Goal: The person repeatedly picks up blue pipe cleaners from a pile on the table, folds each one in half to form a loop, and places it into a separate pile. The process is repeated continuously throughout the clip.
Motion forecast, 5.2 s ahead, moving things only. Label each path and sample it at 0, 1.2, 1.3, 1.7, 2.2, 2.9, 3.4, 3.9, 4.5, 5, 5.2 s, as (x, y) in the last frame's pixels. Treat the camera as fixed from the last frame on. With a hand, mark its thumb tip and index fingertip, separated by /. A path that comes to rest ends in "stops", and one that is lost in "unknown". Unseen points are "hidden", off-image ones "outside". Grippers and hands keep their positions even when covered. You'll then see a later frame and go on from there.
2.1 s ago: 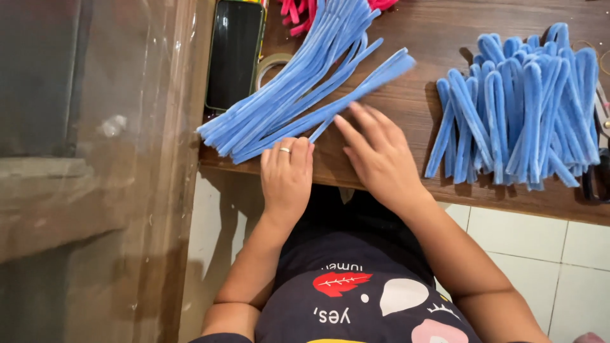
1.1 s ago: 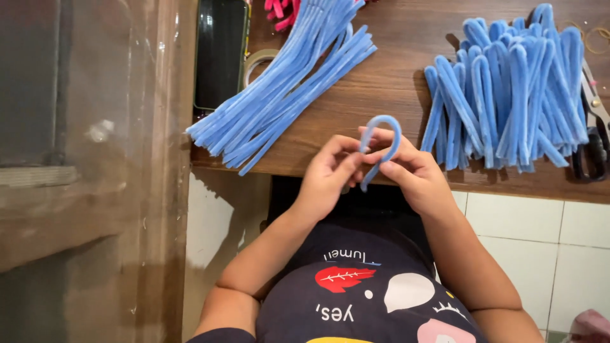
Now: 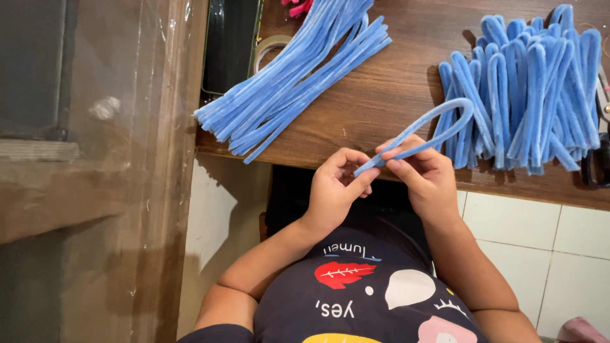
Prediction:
blue pipe cleaner: (427, 143) (422, 130) (418, 132) (424, 129) (415, 130) (430, 129) (428, 159) (428, 168) (424, 175) (418, 161) (477, 137)
left hand: (376, 170)/(372, 163) (380, 182)/(379, 185) (380, 182)/(379, 186) (381, 180)/(380, 187) (383, 177)/(383, 180) (393, 185)/(383, 189) (402, 210)/(389, 214) (402, 216)/(392, 220) (403, 222)/(392, 223) (399, 208)/(388, 211) (398, 208)/(407, 196)
right hand: (388, 161)/(385, 158) (391, 172)/(384, 172) (389, 172)/(382, 172) (391, 171)/(385, 170) (388, 169)/(381, 167) (408, 156)/(398, 157) (444, 143)/(427, 146) (459, 137)/(445, 137) (448, 144)/(445, 143) (431, 164)/(406, 146) (474, 155)/(443, 142)

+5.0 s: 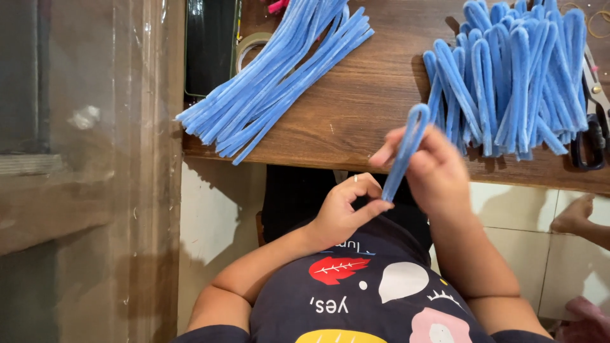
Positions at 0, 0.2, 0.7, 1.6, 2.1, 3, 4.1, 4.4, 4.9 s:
blue pipe cleaner: (404, 154) (461, 127) (546, 79) stops
blue pipe cleaner: hidden hidden hidden (345, 156) (395, 154) (427, 131) (427, 129) (421, 126) (412, 147)
left hand: (389, 202)/(379, 206) (389, 202)/(397, 189) (279, 123)/(279, 107) (320, 157)/(332, 145) (369, 187)/(383, 193) (363, 177)/(371, 184) (370, 176)/(371, 187) (371, 181)/(370, 188) (382, 203)/(375, 208)
right hand: (417, 157)/(392, 139) (460, 145)/(430, 133) (576, 88)/(579, 67) (360, 175)/(349, 166) (411, 149)/(404, 145) (402, 159)/(391, 160) (387, 165)/(380, 163) (381, 171)/(375, 167) (404, 156)/(394, 155)

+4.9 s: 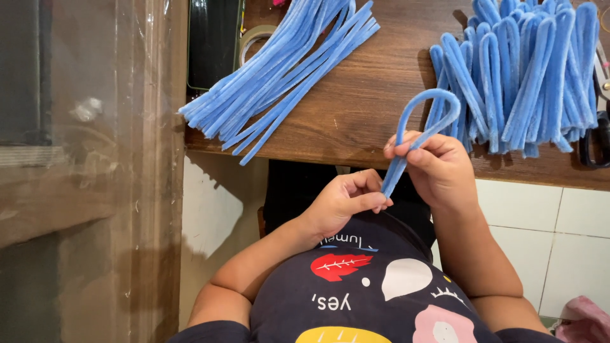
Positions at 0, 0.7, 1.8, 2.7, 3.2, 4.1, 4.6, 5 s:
blue pipe cleaner: (417, 143) (421, 155) (426, 167) (392, 145) (505, 82) stops
blue pipe cleaner: (297, 97) (297, 97) (297, 97) (297, 97) (297, 97) (314, 106) (355, 149) (390, 165)
left hand: (386, 199)/(379, 204) (389, 216)/(386, 218) (390, 221)/(387, 224) (382, 200)/(375, 207) (358, 169)/(361, 162) (282, 125)/(282, 122) (333, 154)/(338, 149) (375, 179)/(389, 177)
right hand: (408, 152)/(398, 151) (448, 127)/(440, 120) (462, 127)/(458, 126) (412, 145)/(404, 116) (503, 91)/(528, 69) (390, 145)/(385, 128) (373, 171)/(368, 165) (399, 162)/(388, 159)

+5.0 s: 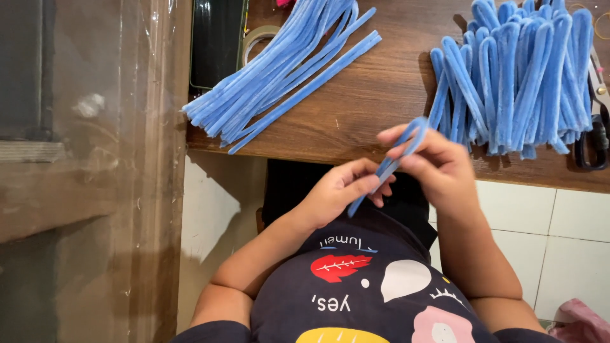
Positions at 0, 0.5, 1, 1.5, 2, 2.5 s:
blue pipe cleaner: (391, 164) (427, 146) (419, 146) (442, 140) (437, 139) (427, 144)
left hand: (376, 178)/(389, 176) (367, 177)/(389, 184) (374, 173)/(389, 190) (381, 178)/(390, 181) (379, 183)/(389, 188) (378, 194)/(388, 194)
right hand: (400, 160)/(389, 158) (436, 147)/(418, 145) (395, 165)/(383, 161) (398, 162)/(390, 157) (395, 165)/(388, 163) (390, 173)/(384, 171)

